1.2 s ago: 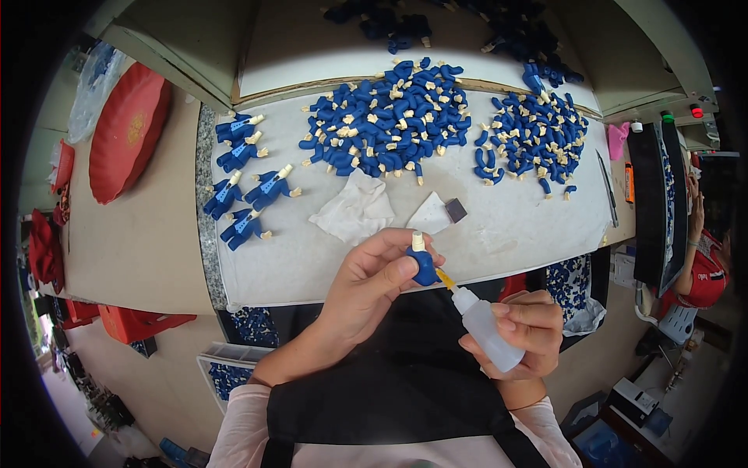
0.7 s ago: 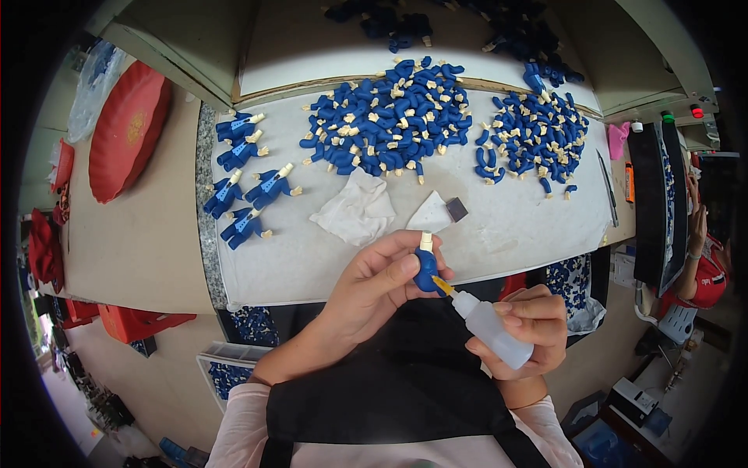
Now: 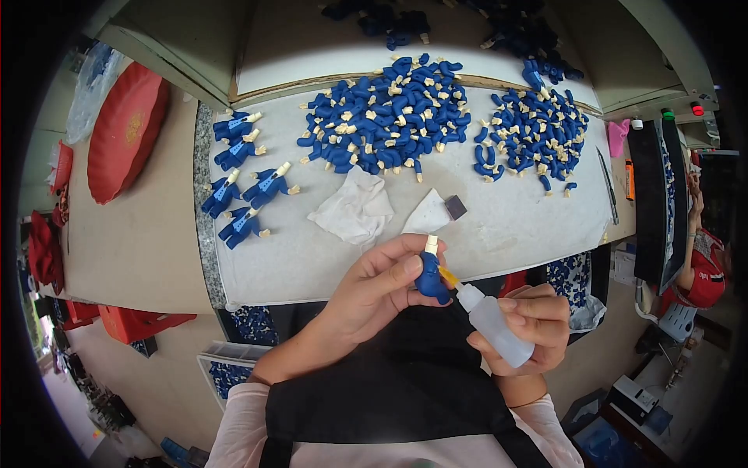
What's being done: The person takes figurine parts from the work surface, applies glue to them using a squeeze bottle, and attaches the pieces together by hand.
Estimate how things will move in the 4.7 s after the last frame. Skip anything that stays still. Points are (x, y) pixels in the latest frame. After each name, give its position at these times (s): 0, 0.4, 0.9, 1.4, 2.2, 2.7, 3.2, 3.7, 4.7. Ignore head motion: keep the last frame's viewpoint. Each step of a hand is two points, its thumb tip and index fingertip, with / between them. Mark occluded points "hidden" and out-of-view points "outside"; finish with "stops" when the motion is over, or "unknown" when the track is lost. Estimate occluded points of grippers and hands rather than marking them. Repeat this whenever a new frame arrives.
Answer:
glue squeeze bottle with yellow nozzle: (496, 325) (490, 328) (487, 327) (554, 276) (437, 178) (449, 182) (495, 211) (503, 272) (490, 293)
blue figurine body: (430, 276) (430, 275) (429, 275) (402, 262) (343, 264) (362, 251) (399, 255) (423, 259) (433, 264)
blue figurine arm: hidden hidden hidden hidden hidden (419, 173) (451, 190) (454, 256) (446, 261)
left hand: (412, 259)/(436, 247) (414, 259)/(439, 248) (415, 260)/(434, 250) (382, 249)/(407, 233) (316, 257)/(344, 231) (332, 240)/(361, 218) (372, 241)/(401, 220) (400, 245)/(428, 226) (420, 255)/(440, 236)
right hand: (457, 343)/(511, 318) (452, 345)/(504, 320) (452, 342)/(501, 319) (529, 276)/(567, 263) (423, 183)/(436, 165) (436, 187)/(440, 169) (457, 202)/(471, 197) (455, 266)/(466, 251) (450, 269)/(458, 256)

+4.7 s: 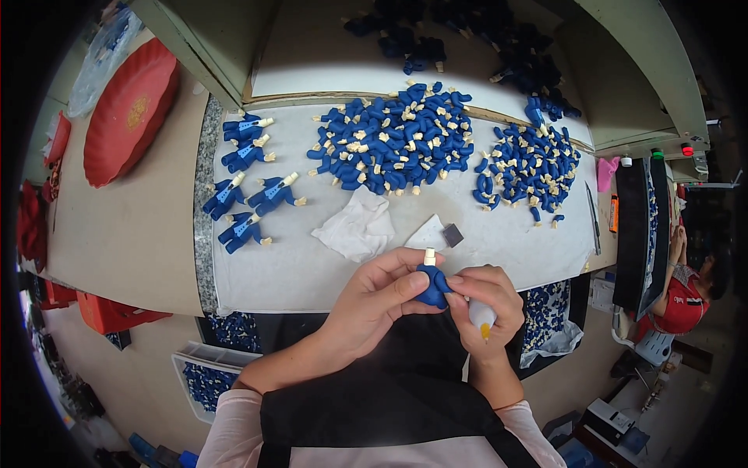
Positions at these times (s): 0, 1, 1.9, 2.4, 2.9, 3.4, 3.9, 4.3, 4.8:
glue squeeze bottle with yellow nozzle: (482, 314) (463, 340) (463, 335) (442, 341) (453, 347) (458, 350) (436, 345) (499, 306) (498, 338)
blue figurine body: (430, 284) (427, 293) (426, 287) (422, 278) (427, 284) (428, 295) (422, 283) (415, 291) (414, 296)
blue figurine arm: (442, 282) (435, 295) (434, 291) (427, 293) (421, 294) (419, 301) hidden hidden hidden
left hand: (418, 276)/(437, 259) (419, 286)/(433, 271) (421, 283)/(434, 266) (423, 287)/(434, 259) (415, 281)/(437, 252) (411, 286)/(442, 264) (417, 284)/(434, 253) (404, 277)/(427, 255) (402, 281)/(433, 259)
right hand: (444, 290)/(454, 278) (445, 304)/(447, 297) (445, 306)/(447, 291) (442, 304)/(443, 293) (436, 321)/(443, 311) (431, 322)/(442, 313) (429, 312)/(431, 308) (477, 319)/(495, 283) (465, 354)/(521, 329)

